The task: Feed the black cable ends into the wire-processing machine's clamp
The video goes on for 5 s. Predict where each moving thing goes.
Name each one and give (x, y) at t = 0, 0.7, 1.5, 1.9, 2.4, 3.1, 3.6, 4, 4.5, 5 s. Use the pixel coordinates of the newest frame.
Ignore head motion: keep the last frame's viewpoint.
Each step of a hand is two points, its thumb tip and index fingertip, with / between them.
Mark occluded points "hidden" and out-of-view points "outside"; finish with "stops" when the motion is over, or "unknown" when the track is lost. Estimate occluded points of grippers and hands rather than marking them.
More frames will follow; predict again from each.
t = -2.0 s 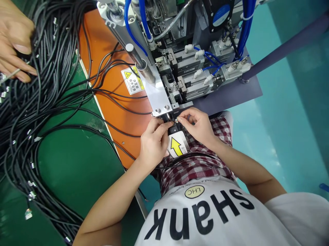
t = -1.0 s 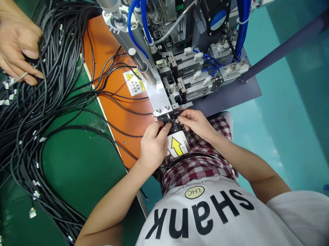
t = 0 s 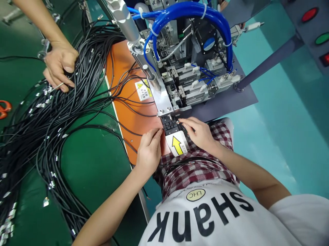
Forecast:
black cable: (121, 123) (122, 109) stops
black cable: (114, 133) (114, 133) (114, 139) (115, 134) (117, 135) (118, 128) stops
left hand: (160, 141)/(164, 129) (157, 130)/(158, 118) (165, 156)/(169, 151) (174, 150)/(176, 145) (175, 142)/(177, 141) (164, 130)/(168, 126) (163, 128)/(170, 122) stops
right hand: (187, 124)/(181, 119) (194, 129)/(192, 123) (193, 140)/(190, 137) (179, 143)/(178, 145) (182, 135)/(181, 138) (179, 120)/(181, 123) (178, 118)/(181, 122) stops

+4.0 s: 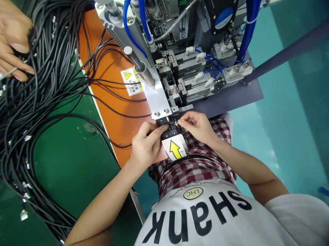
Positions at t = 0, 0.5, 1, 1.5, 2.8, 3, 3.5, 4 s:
black cable: (103, 134) (104, 133) (103, 133) (102, 134) (104, 130) (104, 129) (103, 128) (107, 123)
right hand: (178, 121)/(181, 125) (179, 122)/(181, 125) (180, 122)/(180, 124) (179, 122)/(180, 125) (181, 125)/(180, 127) (179, 128)/(180, 129) (181, 123)/(181, 126) (178, 120)/(180, 124)

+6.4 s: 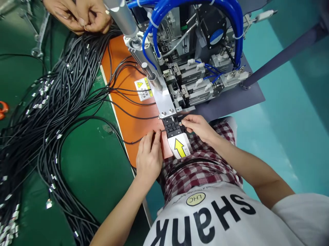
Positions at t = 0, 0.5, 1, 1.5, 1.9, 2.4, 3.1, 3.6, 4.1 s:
black cable: (120, 136) (109, 141) (113, 138) stops
black cable: hidden hidden (81, 119) (103, 123) (99, 137) (110, 139) (114, 137) stops
left hand: (159, 147)/(160, 131) (158, 133)/(156, 118) (117, 139)/(122, 136) (144, 149)/(150, 140) (158, 163)/(165, 158) (175, 162)/(177, 156) (177, 154)/(177, 154) (180, 156)/(176, 157) (178, 156)/(176, 152)
right hand: (180, 121)/(184, 125) (198, 123)/(193, 125) (210, 130)/(205, 130) (211, 132)/(207, 132) (200, 143)/(195, 142) (187, 158)/(182, 154) (189, 151)/(190, 150) (186, 151)/(187, 148) (183, 153)/(184, 154)

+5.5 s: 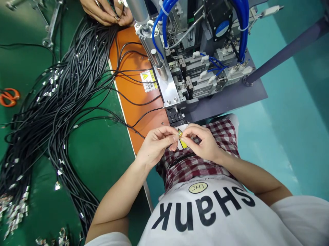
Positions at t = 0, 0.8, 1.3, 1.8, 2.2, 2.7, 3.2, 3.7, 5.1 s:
black cable: (125, 124) (124, 129) (124, 129) (126, 128) (127, 126) (128, 127) (128, 128) (129, 127) (136, 106)
left hand: (180, 137)/(178, 136) (179, 139)/(178, 137) (177, 135)/(176, 136) (178, 134)/(176, 135) (180, 135)/(179, 136) (181, 137)/(181, 137) (182, 137)/(181, 137) (182, 138)/(182, 136) (173, 119)/(178, 114)
right hand: (184, 138)/(184, 141) (183, 140)/(184, 143) (183, 137)/(183, 140) (181, 137)/(181, 139) (187, 132)/(181, 129) (185, 134)/(183, 134) (185, 135)/(184, 135) (187, 132)/(187, 134) (186, 110)/(187, 113)

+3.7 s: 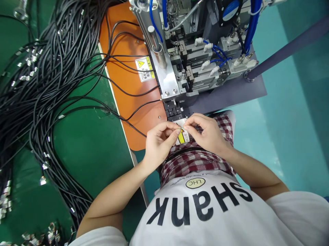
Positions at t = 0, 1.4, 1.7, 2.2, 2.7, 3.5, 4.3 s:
black cable: (122, 118) (130, 95) stops
left hand: (181, 132)/(181, 131) (171, 112)/(177, 108) stops
right hand: (187, 126)/(186, 129) (185, 103)/(186, 107) stops

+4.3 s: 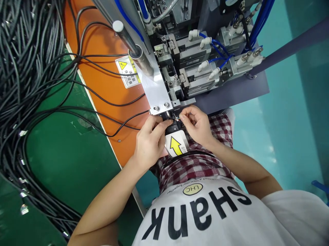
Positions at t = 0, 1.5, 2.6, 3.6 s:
black cable: (106, 117) (102, 116) (93, 119) (86, 128)
left hand: (164, 129)/(172, 122) (162, 128)/(169, 123) (162, 132)/(171, 125) (156, 142)/(162, 137)
right hand: (181, 115)/(182, 119) (181, 123)/(182, 121) (180, 116)/(181, 121) (183, 121)/(184, 124)

